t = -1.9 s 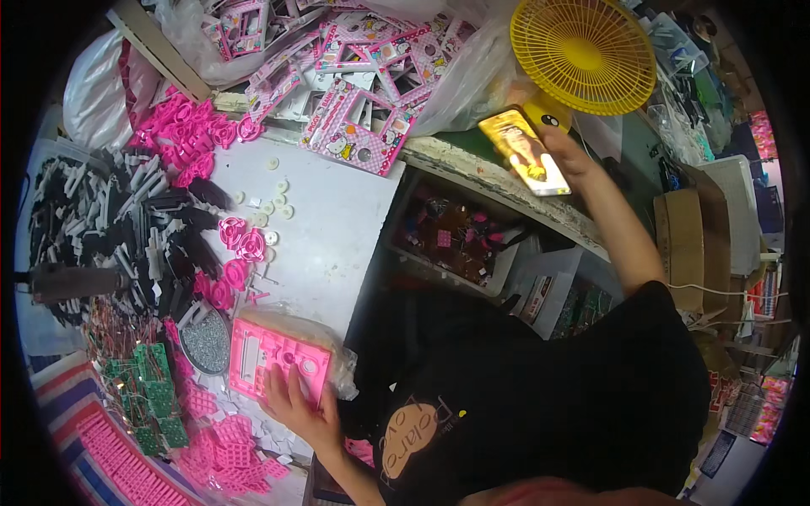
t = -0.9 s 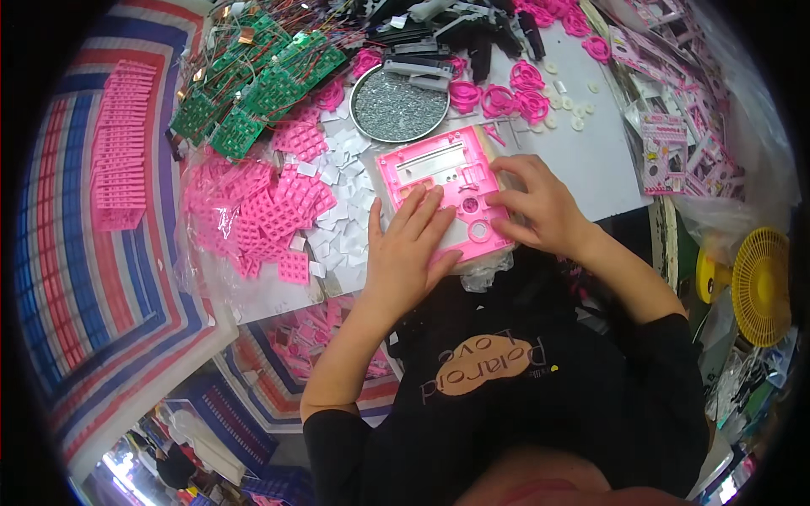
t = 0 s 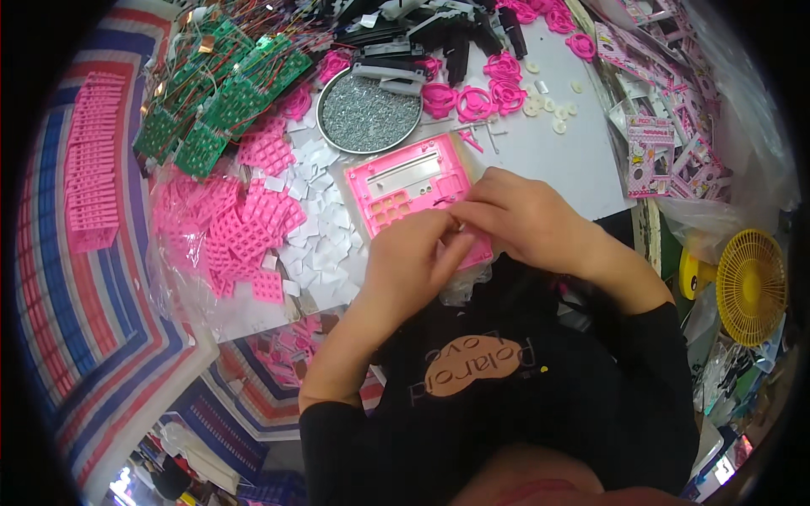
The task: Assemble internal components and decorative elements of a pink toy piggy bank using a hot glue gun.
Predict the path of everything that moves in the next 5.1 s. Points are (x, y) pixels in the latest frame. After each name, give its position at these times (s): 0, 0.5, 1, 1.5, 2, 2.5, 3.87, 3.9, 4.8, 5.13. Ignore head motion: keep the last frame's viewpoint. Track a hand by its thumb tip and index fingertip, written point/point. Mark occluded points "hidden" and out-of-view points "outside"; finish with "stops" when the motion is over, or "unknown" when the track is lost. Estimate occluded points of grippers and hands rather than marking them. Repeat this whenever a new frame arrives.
gray electric screwdriver: hidden hidden hidden hidden hidden (495, 93) (512, 167) (508, 149) hidden hidden
pink button keypad: hidden hidden hidden hidden hidden hidden hidden hidden (417, 292) (402, 235)
left hand: (465, 242)/(452, 231) (431, 258)/(433, 236) (437, 258)/(437, 236) (437, 259)/(437, 238) (378, 109)/(368, 110) (448, 225)/(445, 219) (452, 247)/(452, 231) (452, 249)/(453, 229) (413, 293)/(372, 267) (402, 273)/(372, 237)
right hand: (485, 232)/(455, 208) (462, 217)/(465, 209) (461, 211)/(463, 204) (456, 211)/(464, 201) outside (474, 172)/(446, 86) (453, 206)/(450, 167) (458, 194)/(452, 150) (423, 302)/(386, 279) (408, 227)/(400, 213)

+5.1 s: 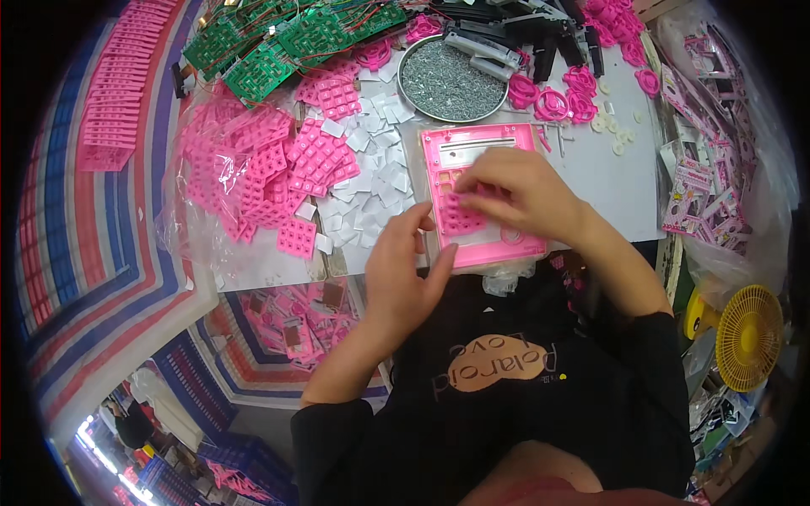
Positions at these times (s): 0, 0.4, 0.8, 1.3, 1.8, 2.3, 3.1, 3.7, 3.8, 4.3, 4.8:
green and brown circuit board with wires: hidden hidden hidden hidden (263, 49) (420, 171) (429, 235) (414, 218) (435, 239) (492, 294) (476, 198)
left hand: (450, 250)/(431, 207) (449, 246)/(447, 217) (266, 86)/(256, 92) (344, 2)/(329, 9) (352, 42)/(335, 50) (402, 207)/(359, 172) (431, 257)/(448, 221) (407, 241)/(414, 209) (432, 255)/(440, 227) (485, 304)/(502, 286) (466, 292)/(464, 246)
right hand: (469, 204)/(466, 188) (473, 199)/(470, 166) (470, 279)/(450, 199) (471, 277)/(445, 201) (494, 197)/(468, 128) (442, 143)/(413, 161) (531, 177)/(495, 222) (547, 297)/(532, 280) (576, 295)/(569, 258) (561, 283)/(546, 220) (484, 184)/(460, 164)

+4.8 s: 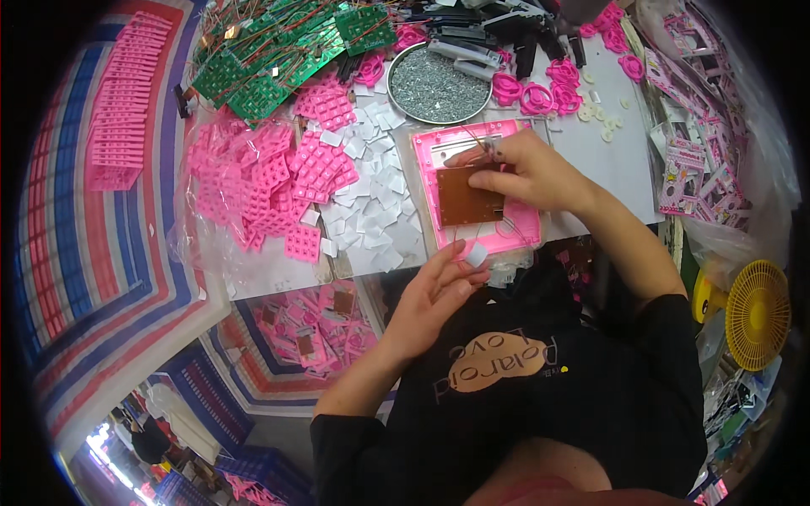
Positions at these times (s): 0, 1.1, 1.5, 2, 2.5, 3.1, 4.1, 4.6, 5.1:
gray electric screwdriver: outside outside outside (547, 37) (613, 120) (616, 59) (562, 141) (587, 166) (595, 200)
green and brown circuit board with wires: (470, 194) (459, 188) stops
left hand: (467, 285)/(463, 241) (435, 107)/(424, 101) (419, 69)/(407, 72) (496, 195)/(490, 190) (482, 197)/(482, 194) (415, 71)/(407, 64) (465, 216)/(457, 210) (464, 221)/(460, 216) (463, 222)/(456, 222)
right hand: (476, 180)/(452, 163) (488, 231)/(468, 195) (496, 216)/(466, 186) outside (599, 161)/(576, 112) (569, 78)/(552, 56) (456, 173)/(481, 149) (518, 219)/(511, 166) (522, 242)/(517, 181)

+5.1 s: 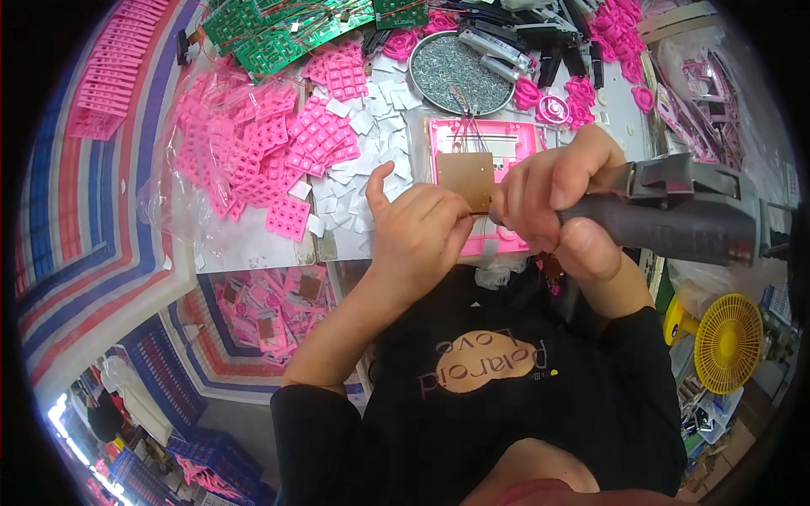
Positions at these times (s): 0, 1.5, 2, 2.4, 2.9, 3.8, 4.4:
gray electric screwdriver: (658, 215) (627, 203) (579, 126) (548, 100) hidden hidden (534, 49)
left hand: (466, 217)/(462, 216) (458, 223)/(455, 215) (454, 273)/(425, 273) (478, 275)/(478, 256) (467, 227)/(463, 223) (457, 221)/(457, 214) (453, 227)/(451, 220)
right hand: (575, 243)/(567, 183) (541, 233)/(535, 183) (465, 148)/(480, 128) (441, 133)/(459, 116) (487, 225)/(482, 205) (478, 215)/(477, 201) (480, 216)/(480, 199)

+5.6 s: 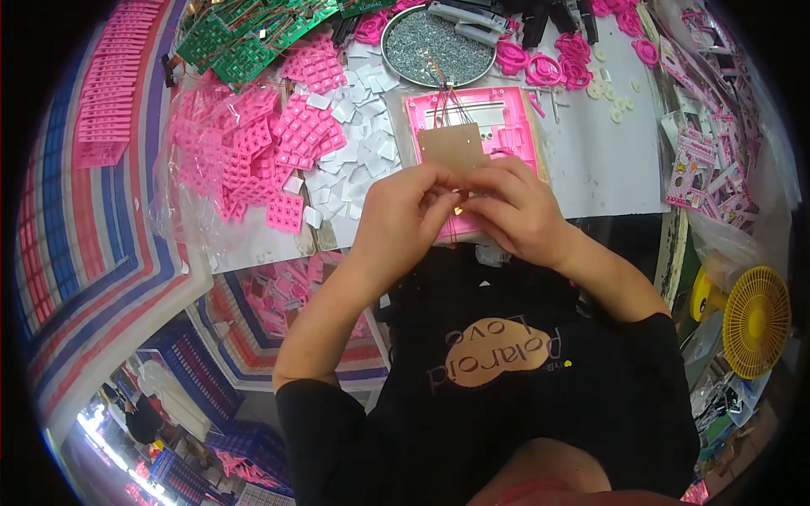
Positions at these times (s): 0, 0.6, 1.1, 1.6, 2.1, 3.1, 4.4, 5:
left hand: (455, 196)/(452, 180) (391, 196)/(376, 187) (459, 246)/(446, 248) (397, 165)/(423, 179) (463, 221)/(465, 213) (440, 242)/(448, 210) (507, 252)/(527, 221) (451, 106)/(450, 87)
right hand: (474, 213)/(473, 202) (487, 226)/(471, 211) (476, 221)/(468, 206) (468, 233)/(454, 201) (482, 214)/(476, 186) (524, 224)/(534, 214) (463, 115)/(470, 106) (466, 176)/(455, 164)

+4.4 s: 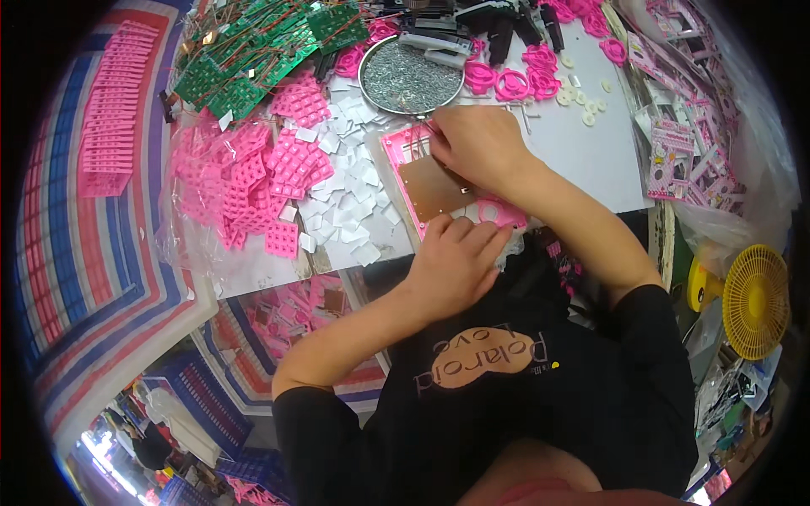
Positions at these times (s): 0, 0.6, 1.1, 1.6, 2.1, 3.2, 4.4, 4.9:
left hand: (491, 263)/(507, 231) (426, 131)/(423, 112) (431, 146)/(433, 117) (441, 148)/(442, 140) (436, 141)/(432, 135) (445, 147)/(437, 142) (418, 146)/(415, 143) (441, 142)/(433, 143)
right hand: (437, 138)/(444, 128) (444, 194)/(433, 184) (456, 144)/(450, 130) (482, 192)/(479, 183) (469, 146)/(474, 140) (468, 161)/(476, 152) (480, 171)/(464, 158) (469, 173)/(459, 154)

